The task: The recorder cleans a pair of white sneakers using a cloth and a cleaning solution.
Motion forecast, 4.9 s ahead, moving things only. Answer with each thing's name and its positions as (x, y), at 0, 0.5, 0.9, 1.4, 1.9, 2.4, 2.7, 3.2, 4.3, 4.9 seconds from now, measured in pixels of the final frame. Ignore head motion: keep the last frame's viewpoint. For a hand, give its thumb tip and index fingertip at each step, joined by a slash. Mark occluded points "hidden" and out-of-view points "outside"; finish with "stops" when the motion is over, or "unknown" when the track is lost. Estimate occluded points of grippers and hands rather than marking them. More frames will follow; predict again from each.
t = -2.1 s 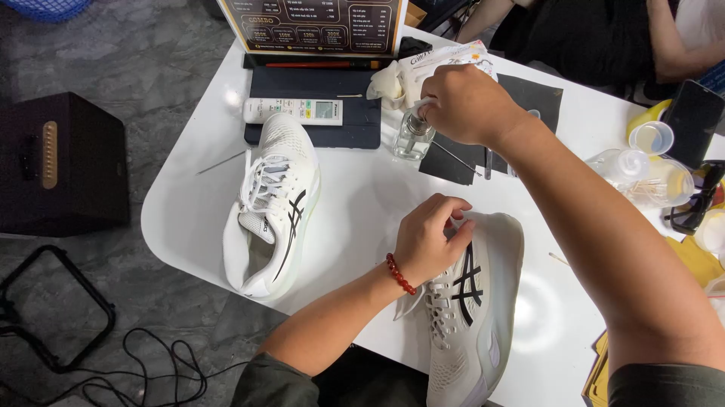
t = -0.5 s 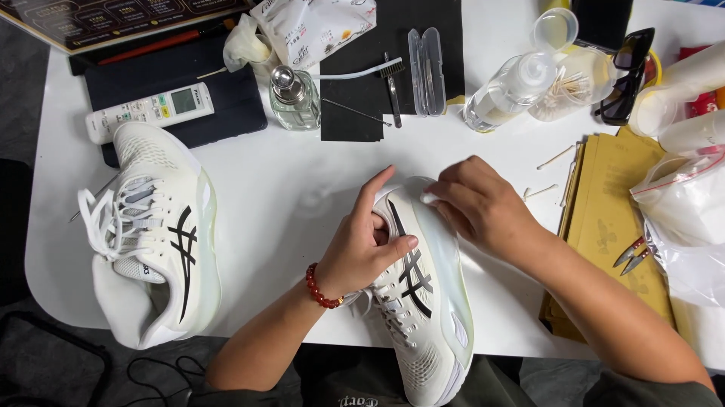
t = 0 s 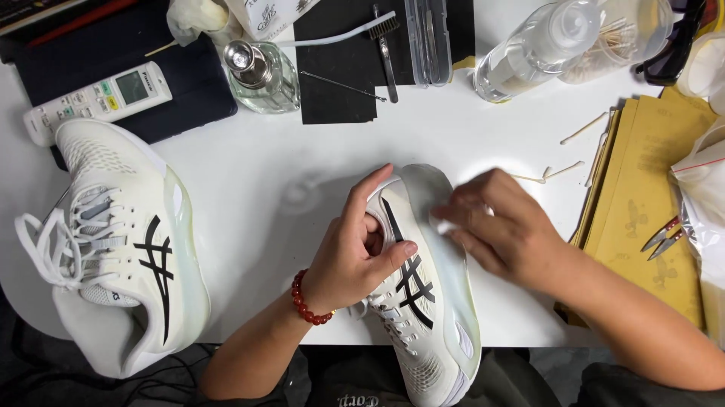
white sneaker with black stripes: (421, 283) (422, 281) (424, 281) (422, 281) (421, 287) (417, 290) (419, 290) (418, 297) (408, 301) (413, 302)
small white cleaning cloth: (445, 226) (451, 248) (439, 215) (462, 284) (459, 267) (471, 320) (455, 258) (430, 211) (433, 232) (419, 176)
left hand: (408, 247)/(384, 170) (409, 244)/(383, 172) (400, 233)/(390, 179) (401, 236)/(395, 188) (403, 267)/(402, 199) (398, 268)/(401, 202) (397, 266)/(399, 201) (405, 263)/(384, 194) (399, 268)/(378, 208) (401, 266)/(374, 241)
right hand: (444, 230)/(432, 205) (449, 253)/(440, 229) (441, 230)/(436, 205) (462, 300)/(451, 273) (460, 277)/(448, 254) (486, 328)/(467, 300) (458, 269)/(454, 247) (439, 221)/(426, 205) (433, 244)/(419, 229) (418, 180)/(411, 171)

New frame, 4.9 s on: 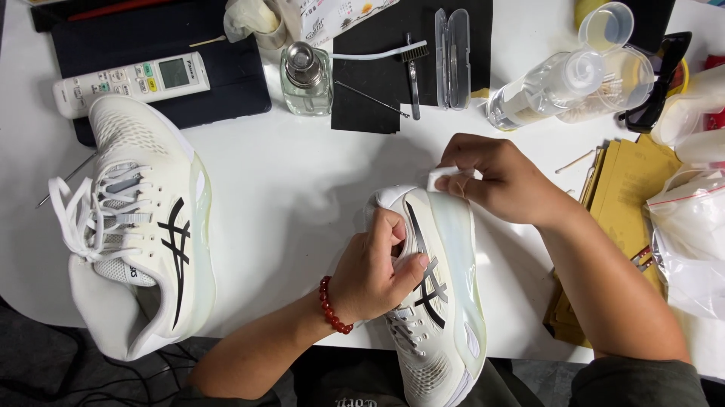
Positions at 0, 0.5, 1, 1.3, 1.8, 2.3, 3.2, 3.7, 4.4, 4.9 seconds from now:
white sneaker with black stripes: (434, 294) (437, 286) (437, 283) (435, 280) (435, 285) (438, 289) (492, 361) (478, 378) (478, 378) (460, 360)
small white cleaning cloth: (444, 177) (466, 229) (465, 201) (465, 214) (465, 226) (494, 162) (620, 393) outside outside outside
left hand: (424, 259)/(400, 234) (423, 256)/(399, 237) (422, 257)/(399, 239) (420, 254)/(398, 238) (423, 256)/(400, 239) (425, 263)/(402, 244) outside outside outside (475, 402)/outside
right hand: (443, 181)/(435, 173) (467, 235)/(457, 216) (469, 219)/(460, 200) (465, 225)/(456, 211) (470, 232)/(462, 216) (488, 164)/(479, 164) (602, 381)/(641, 372) outside outside (573, 400)/outside

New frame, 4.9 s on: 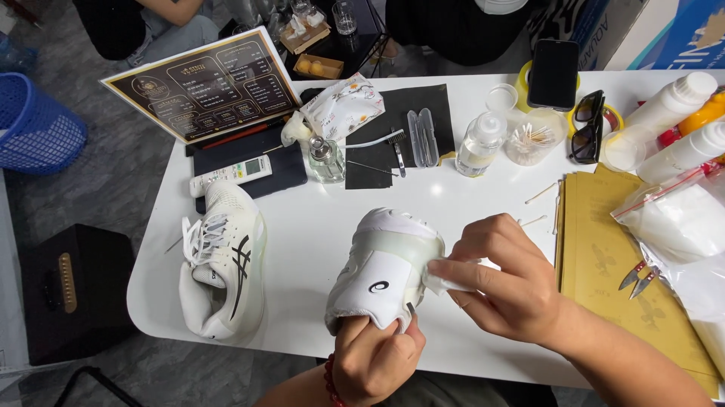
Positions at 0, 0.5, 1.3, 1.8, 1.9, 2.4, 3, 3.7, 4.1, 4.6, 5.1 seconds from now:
white sneaker with black stripes: (385, 274) (407, 303) (414, 303) (419, 291) (419, 286) (417, 283) stops
small white cleaning cloth: (447, 277) (431, 253) (439, 278) (444, 242) (448, 281) (445, 216) (442, 237) (444, 212) (441, 286) (442, 294) (445, 312)
left hand: (402, 309)/(392, 342) (406, 308)/(371, 316) (410, 267)/(389, 256) (417, 263)/(398, 259) (416, 261)/(399, 257) (416, 258)/(399, 258) (415, 257)/(395, 255) (413, 257)/(392, 261) stops
right hand: (452, 285)/(436, 259) (441, 261)/(421, 239) (450, 287)/(430, 264) (458, 248)/(439, 225) (457, 282)/(440, 258) (452, 222)/(440, 211) (448, 238)/(441, 224) (451, 215)/(446, 205) (449, 291)/(440, 268) (449, 309)/(439, 286) (456, 319)/(438, 300)

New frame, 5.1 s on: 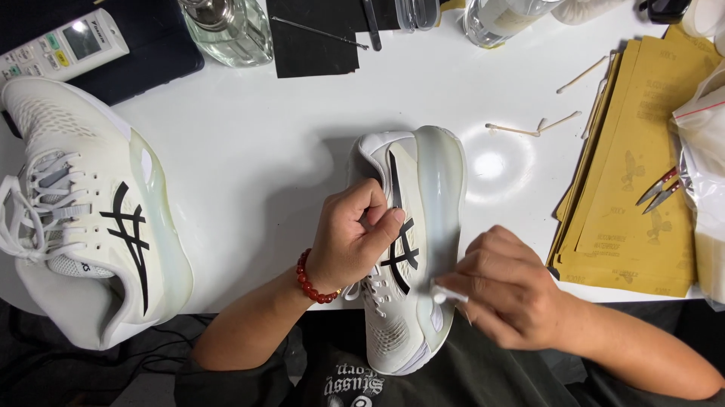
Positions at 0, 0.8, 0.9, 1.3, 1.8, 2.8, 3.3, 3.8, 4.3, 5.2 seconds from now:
white sneaker with black stripes: (406, 249) (406, 247) (406, 248) (405, 247) (406, 251) (405, 256) (404, 263) (400, 264) (401, 263) (401, 269)
small white cleaning cloth: (446, 294) (451, 332) (459, 303) (457, 301) (461, 259) (454, 245) (456, 144) (459, 177) (444, 151) (432, 173)
right hand: (460, 301)/(438, 279) (456, 343)/(447, 315) (461, 322)/(451, 303) (463, 315)/(454, 288) (471, 270)/(463, 246) (462, 245)/(459, 240) (461, 161)/(455, 153) (458, 190)/(455, 176) (454, 165)/(444, 149) (442, 187)/(424, 174)

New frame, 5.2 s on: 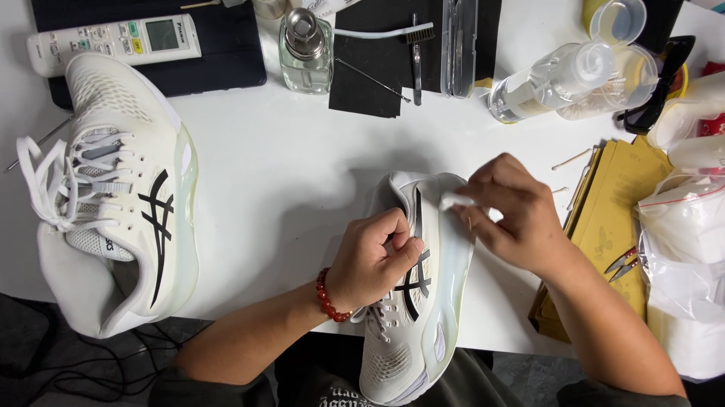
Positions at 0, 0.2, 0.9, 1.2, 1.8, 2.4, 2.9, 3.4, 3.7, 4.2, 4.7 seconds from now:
white sneaker with black stripes: (417, 285) (415, 285) (422, 278) (423, 276) (423, 272) (412, 254) (409, 247) (409, 243) (410, 240) (415, 238) (416, 233)
small white cleaning cloth: (455, 201) (450, 215) (448, 311) (452, 310) (461, 329) (481, 352) (471, 274) (453, 279) (454, 301) (480, 330) (466, 328)
left hand: (422, 242)/(393, 250) (422, 241)/(394, 249) (423, 240)/(395, 249) (425, 239)/(396, 248) (425, 238)/(397, 248) (400, 216)/(374, 230) (412, 226)/(396, 206) stops
right hand: (462, 215)/(449, 201) (461, 219)/(452, 203) (462, 322)/(444, 296) (467, 332)/(444, 306) (472, 355)/(456, 322) (476, 374)/(471, 347) (483, 276)/(483, 258) (462, 295)/(446, 276) (464, 313)/(446, 292) (488, 337)/(495, 312) (471, 330)/(469, 307)

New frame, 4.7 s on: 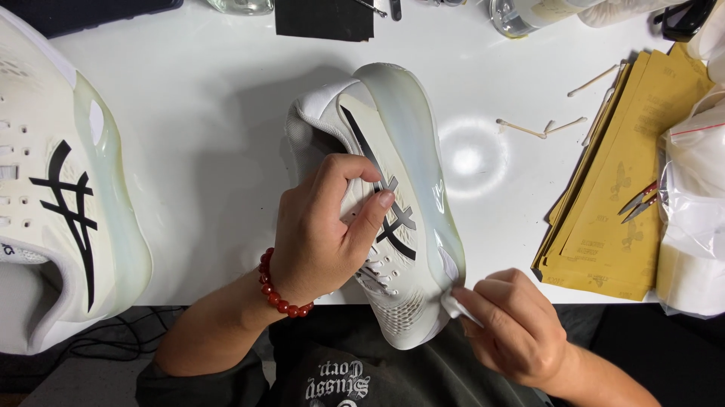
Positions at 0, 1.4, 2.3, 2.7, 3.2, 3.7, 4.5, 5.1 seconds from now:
white sneaker with black stripes: (394, 207) (392, 211) (390, 216) (389, 221) (380, 230) (383, 239) (379, 237) (383, 232)
small white cleaning cloth: (455, 305) (452, 282) (450, 263) (442, 220) (433, 211) (387, 70) (397, 167) (424, 235)
left hand: (389, 193)/(371, 179) (384, 196)/(355, 175) (383, 198)/(351, 181) (381, 199)/(351, 184) (373, 202)/(347, 186) (371, 200)/(347, 188) stops
right hand: (460, 305)/(459, 284) (458, 286)/(452, 258) (456, 275)/(446, 248) (448, 229)/(443, 210) (443, 215)/(432, 195) (392, 78)/(387, 75) (415, 174)/(385, 155) (434, 241)/(419, 222)

